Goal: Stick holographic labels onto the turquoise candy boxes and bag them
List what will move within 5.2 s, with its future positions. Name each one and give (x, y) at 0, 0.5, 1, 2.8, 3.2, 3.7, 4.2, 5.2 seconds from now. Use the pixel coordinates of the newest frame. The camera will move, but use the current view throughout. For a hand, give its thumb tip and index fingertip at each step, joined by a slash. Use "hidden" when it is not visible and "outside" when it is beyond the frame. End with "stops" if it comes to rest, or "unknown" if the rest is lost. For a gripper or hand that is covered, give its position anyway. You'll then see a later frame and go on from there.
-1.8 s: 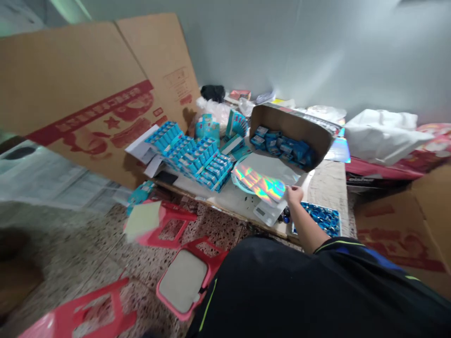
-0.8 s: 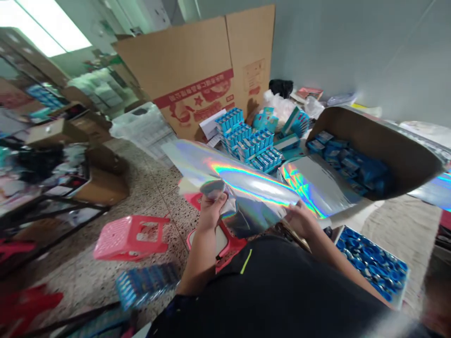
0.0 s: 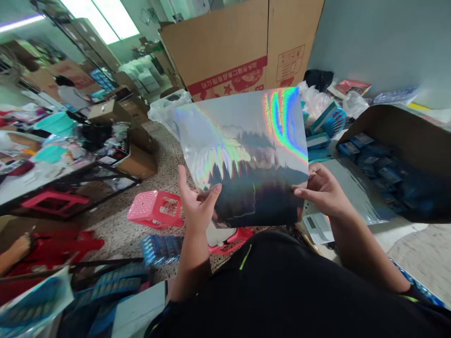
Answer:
holographic label sheet: (245, 155) (247, 163) (246, 205) (293, 188) (310, 176) (310, 171) (324, 183) (320, 188)
small holographic label strip: hidden hidden hidden hidden hidden hidden (330, 138) (273, 112)
left hand: (222, 186)/(185, 165) (225, 205)/(212, 185) (219, 204)/(220, 202) (317, 197)/(318, 158) (306, 147)/(312, 136) (318, 130)/(329, 130) (312, 152)/(317, 150) (271, 111)/(271, 100)
right hand: (294, 192)/(307, 177) (288, 188)/(283, 174) (274, 200)/(271, 201) (316, 189)/(299, 177) (333, 158)/(335, 147) (333, 137)/(328, 138) (347, 144)/(343, 144) (274, 119)/(279, 114)

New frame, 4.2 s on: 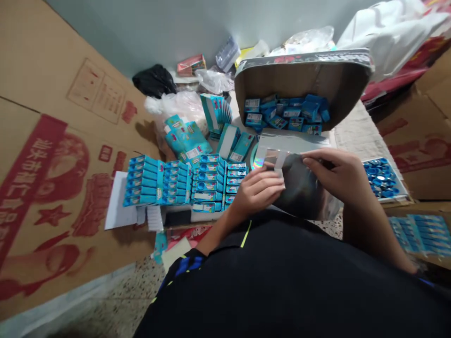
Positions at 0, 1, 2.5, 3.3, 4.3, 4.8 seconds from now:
holographic label sheet: (303, 186) (294, 181) stops
small holographic label strip: (276, 161) (184, 196) (194, 189) (200, 190) (207, 182) hidden
left hand: (281, 191)/(284, 188) (182, 200)/(159, 185) (185, 189)/(196, 184) (197, 189)/(198, 194) (195, 186)/(195, 189) (177, 215)/(178, 224)
right hand: (305, 161)/(298, 160) (198, 203)/(193, 186) (196, 184)/(206, 186) (205, 188)/(208, 190) (213, 181)/(214, 179) (294, 162)/(297, 156)

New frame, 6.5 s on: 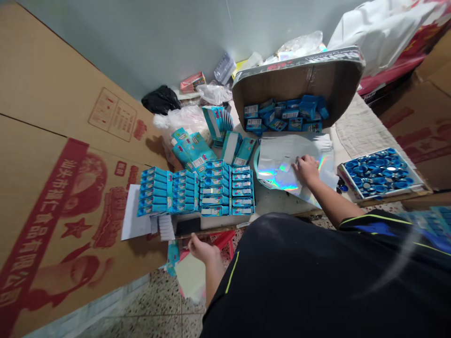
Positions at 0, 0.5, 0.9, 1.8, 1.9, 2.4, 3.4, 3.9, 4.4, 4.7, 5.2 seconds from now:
left hand: (193, 233)/(194, 239) (196, 227)/(196, 232) (193, 227)/(194, 232) (198, 219)/(198, 227) (198, 219)/(199, 227) (194, 218)/(199, 223) (198, 220)/(201, 226) (200, 219)/(201, 225) unknown

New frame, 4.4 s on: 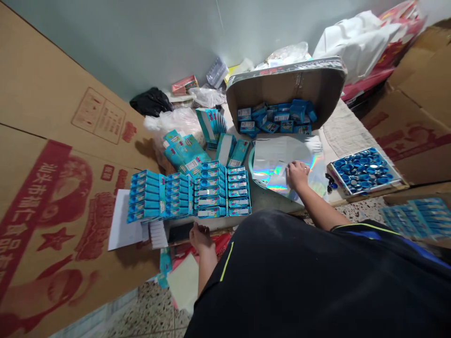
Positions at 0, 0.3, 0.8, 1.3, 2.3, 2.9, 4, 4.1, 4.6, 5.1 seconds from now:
small holographic label strip: hidden hidden hidden hidden (285, 168) (311, 173) (265, 190) (262, 190) (265, 187) (230, 193)
right hand: (287, 169)/(288, 168) (287, 169)/(288, 167) (288, 168)/(287, 167) (288, 167)/(288, 166) (289, 164)/(294, 175) (325, 149)/(321, 169) (279, 184)/(283, 184) (275, 185)/(279, 184) (276, 169)/(287, 171) (249, 190)/(247, 190)

